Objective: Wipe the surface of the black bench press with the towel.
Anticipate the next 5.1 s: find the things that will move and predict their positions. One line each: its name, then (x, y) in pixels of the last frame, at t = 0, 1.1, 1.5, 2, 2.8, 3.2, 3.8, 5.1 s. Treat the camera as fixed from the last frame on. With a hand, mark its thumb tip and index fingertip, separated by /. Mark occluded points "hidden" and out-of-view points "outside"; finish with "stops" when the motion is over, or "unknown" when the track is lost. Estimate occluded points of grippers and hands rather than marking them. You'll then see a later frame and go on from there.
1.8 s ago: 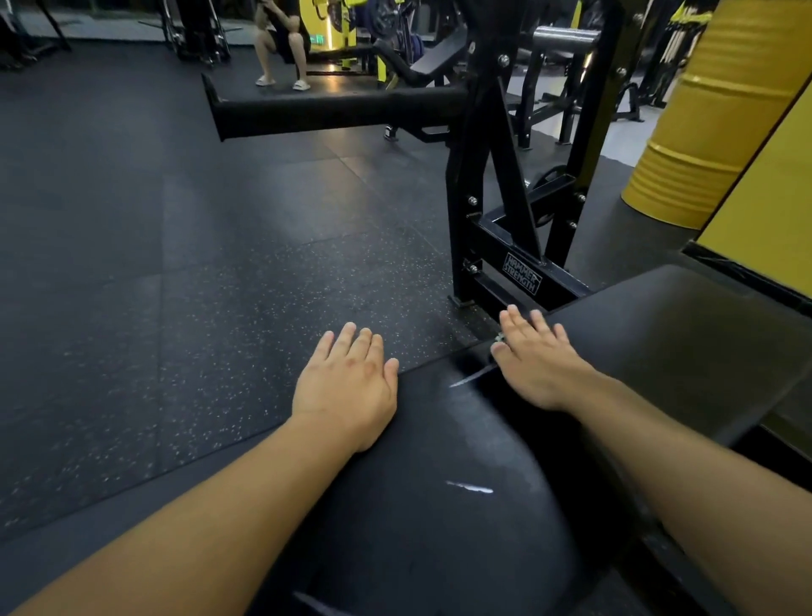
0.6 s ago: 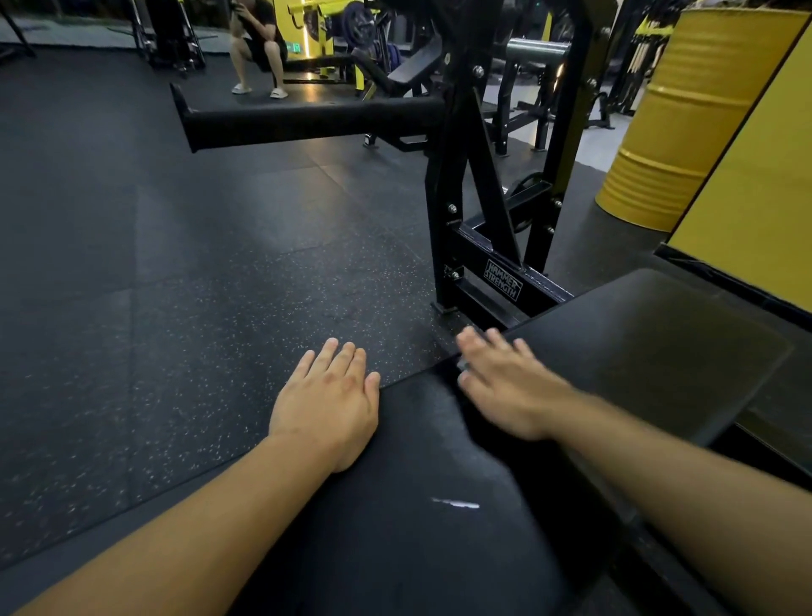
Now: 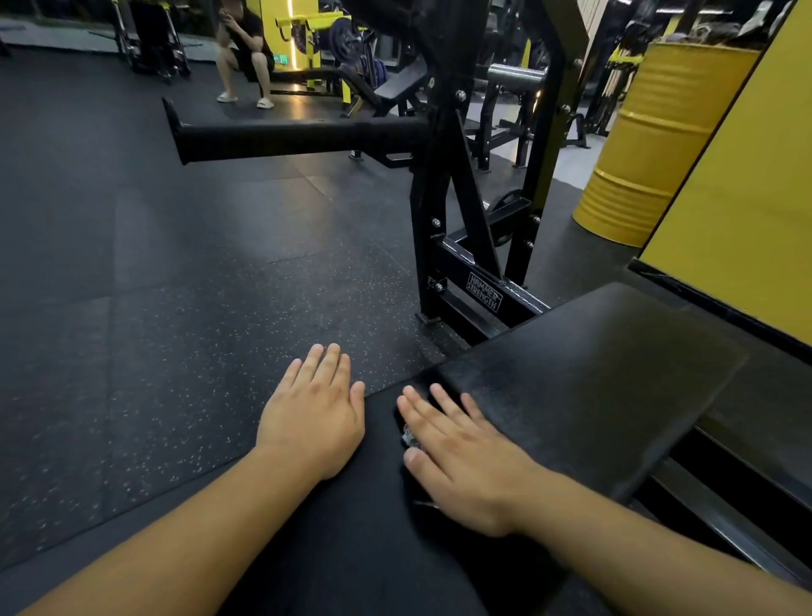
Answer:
light blue-green mesh towel: (409, 436) (464, 361) (374, 421) (436, 447) (436, 438) (481, 610) (455, 603) (341, 460)
left hand: (357, 379)/(342, 344) (354, 382)/(339, 349) (329, 378)/(316, 348) (456, 448)/(442, 394) (439, 429)/(424, 379) (489, 611)/(498, 514) (464, 606)/(456, 502) (338, 458)/(324, 405)
right hand: (410, 446)/(402, 393) (457, 366)/(469, 334) (380, 428)/(370, 378) (477, 410)/(476, 370) (501, 460)/(485, 410) (504, 461)/(489, 410) (482, 467)/(469, 413) (413, 503)/(398, 444)

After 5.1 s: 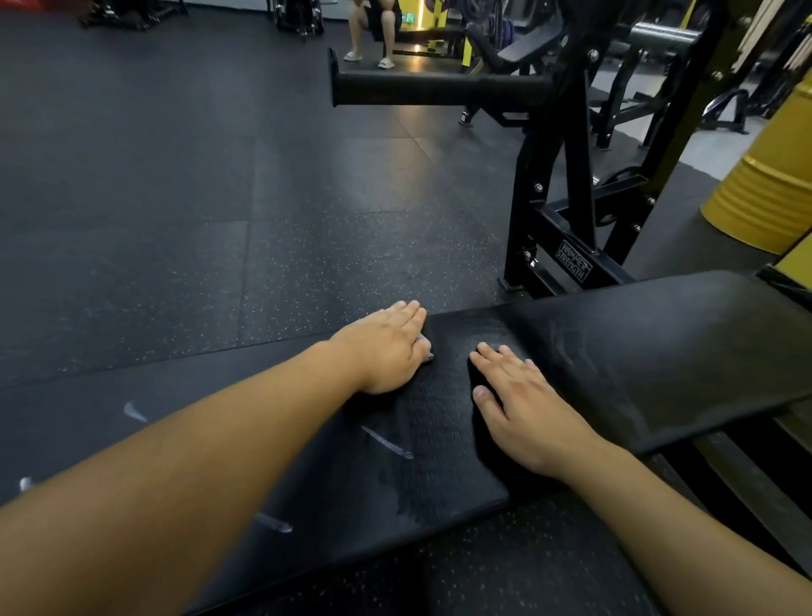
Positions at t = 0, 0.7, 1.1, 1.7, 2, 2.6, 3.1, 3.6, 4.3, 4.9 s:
light blue-green mesh towel: (426, 348) (428, 349) (444, 442) (418, 353) (395, 496) (394, 438) (373, 357) (370, 502) (421, 525) (377, 414)
left hand: (426, 342)/(419, 306) (429, 341)/(424, 303) (447, 441)/(455, 386) (419, 351)/(413, 312) (400, 498)/(422, 427) (395, 448)/(402, 387) (372, 356)/(372, 315) (375, 506)/(399, 432) (422, 536)/(431, 451) (379, 415)/(380, 361)
right hand: (480, 383)/(474, 344) (482, 385)/(476, 345) (484, 389)/(478, 347) (467, 407)/(461, 362) (465, 404)/(460, 359) (458, 403)/(453, 360) (434, 415)/(430, 369) (437, 415)/(432, 368) (447, 413)/(438, 372) (448, 412)/(437, 370)

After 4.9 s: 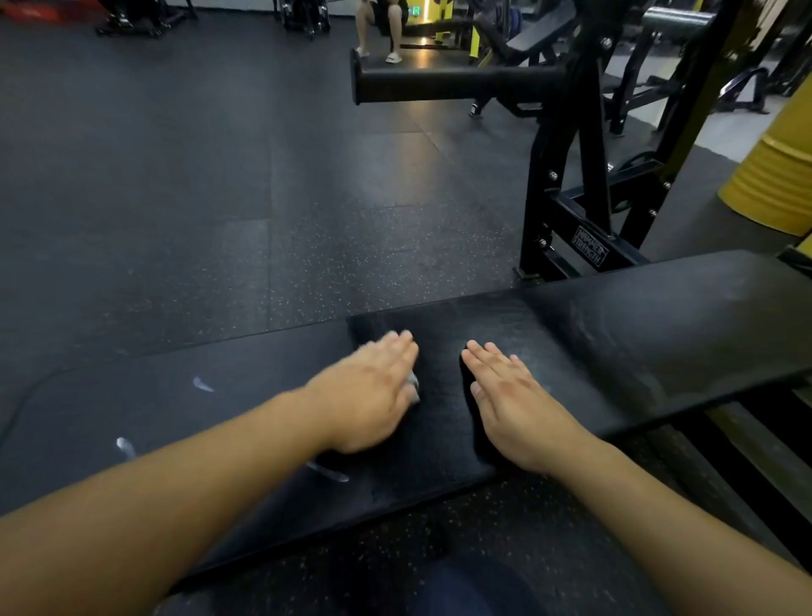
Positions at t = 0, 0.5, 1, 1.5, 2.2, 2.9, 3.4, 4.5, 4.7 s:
light blue-green mesh towel: (412, 384) (384, 360) (366, 469) (359, 334) (338, 352) (325, 384) (306, 499) (329, 361) (329, 375)
left hand: (415, 383)/(413, 337) (381, 357)/(383, 314) (372, 471)/(389, 405) (359, 333)/(351, 295) (336, 353)/(334, 311) (321, 383)/(323, 335) (310, 501)/(329, 427) (327, 364)/(321, 321) (331, 381)/(326, 332)
right hand: (477, 382)/(465, 345) (475, 381)/(463, 344) (446, 390)/(438, 351) (418, 416)/(410, 372) (388, 392)/(381, 353) (368, 379)/(362, 343) (364, 394)/(356, 355) (366, 404)/(359, 365) (368, 402)/(359, 363)

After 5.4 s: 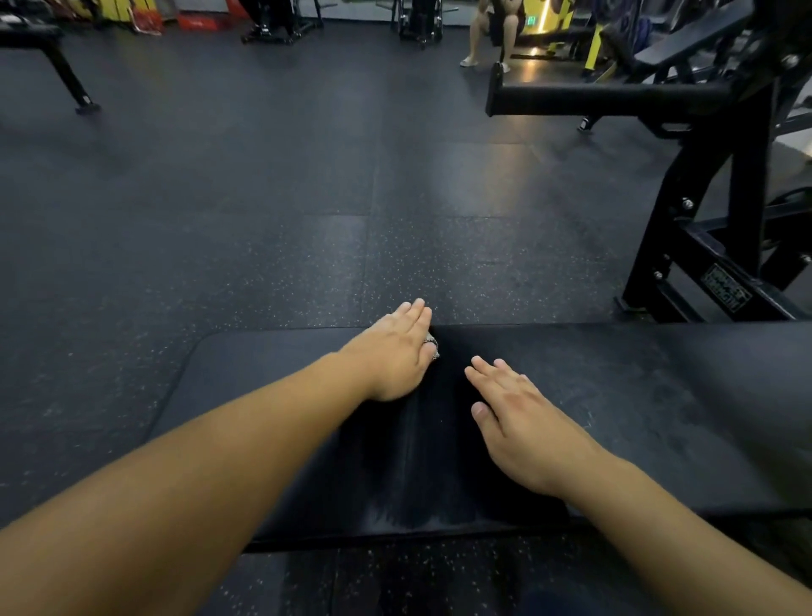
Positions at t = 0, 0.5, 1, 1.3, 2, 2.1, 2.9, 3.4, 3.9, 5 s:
light blue-green mesh towel: (431, 343) (414, 465) (404, 419) (381, 468) (355, 488) (362, 432) (342, 448) (342, 409) (335, 339) (292, 430)
left hand: (433, 345)/(427, 307) (416, 462)/(439, 404) (407, 425)/(414, 369) (382, 467)/(405, 405) (357, 490)/(380, 423) (361, 428)/(377, 373) (343, 446)/(360, 387) (344, 409)/(349, 355) (334, 341)/(329, 304) (293, 434)/(300, 374)
right hand: (479, 401)/(468, 361) (464, 394)/(453, 355) (466, 394)/(458, 355) (448, 396)/(438, 357) (419, 408)/(410, 367) (414, 407)/(404, 366) (404, 401)/(393, 361) (410, 394)/(400, 353) (374, 403)/(364, 364) (356, 403)/(346, 363)

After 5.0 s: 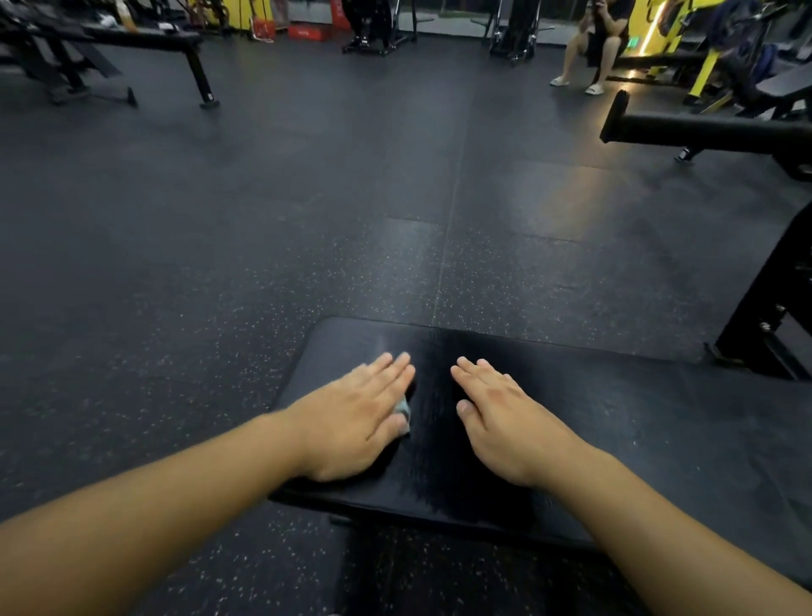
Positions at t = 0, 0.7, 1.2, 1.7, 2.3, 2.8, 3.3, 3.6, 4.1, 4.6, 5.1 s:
light blue-green mesh towel: (402, 411) (399, 363) (373, 357) (334, 437) (353, 344) (344, 396) (487, 380) (507, 394) (499, 391) (549, 364) (600, 366)
left hand: (406, 415)/(411, 363) (402, 365)/(399, 323) (372, 356)/(369, 318) (336, 434)/(342, 378) (353, 342)/(346, 307) (343, 390)/(342, 343) (489, 376)/(477, 338) (486, 373)/(497, 352) (485, 368)/(494, 347) (502, 345)/(495, 347) (586, 349)/(568, 298)
right hand: (463, 398)/(453, 360) (446, 397)/(441, 356) (416, 398)/(411, 358) (403, 394)/(397, 353) (404, 396)/(396, 355) (429, 405)/(420, 362) (561, 387)/(558, 346) (575, 388)/(571, 359) (520, 387)/(513, 386) (575, 309)/(575, 311) (616, 289)/(607, 291)

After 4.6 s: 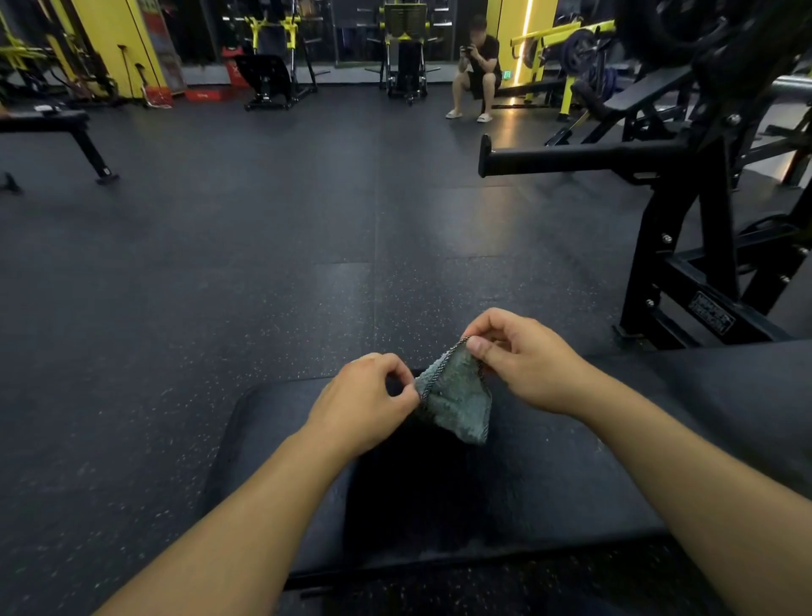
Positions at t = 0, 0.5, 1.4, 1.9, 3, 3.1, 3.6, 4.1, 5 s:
light blue-green mesh towel: (457, 394) (491, 389) (487, 387) (477, 355) (457, 436) (456, 436) (461, 435) (473, 424) (515, 428)
left hand: (415, 385)/(410, 387) (480, 376)/(458, 333) (427, 373)/(430, 344) (404, 324)/(404, 337) (416, 410)/(410, 390) (420, 410)/(418, 384) (415, 410)/(425, 395) (451, 379)/(431, 392) (487, 445)/(496, 437)
right hand: (467, 341)/(466, 343) (485, 323)/(480, 326) (558, 302)/(556, 310) (569, 307)/(567, 314) (531, 415)/(528, 411) (519, 419)/(515, 398) (524, 417)/(526, 399) (535, 405)/(545, 387) (551, 420)/(550, 415)

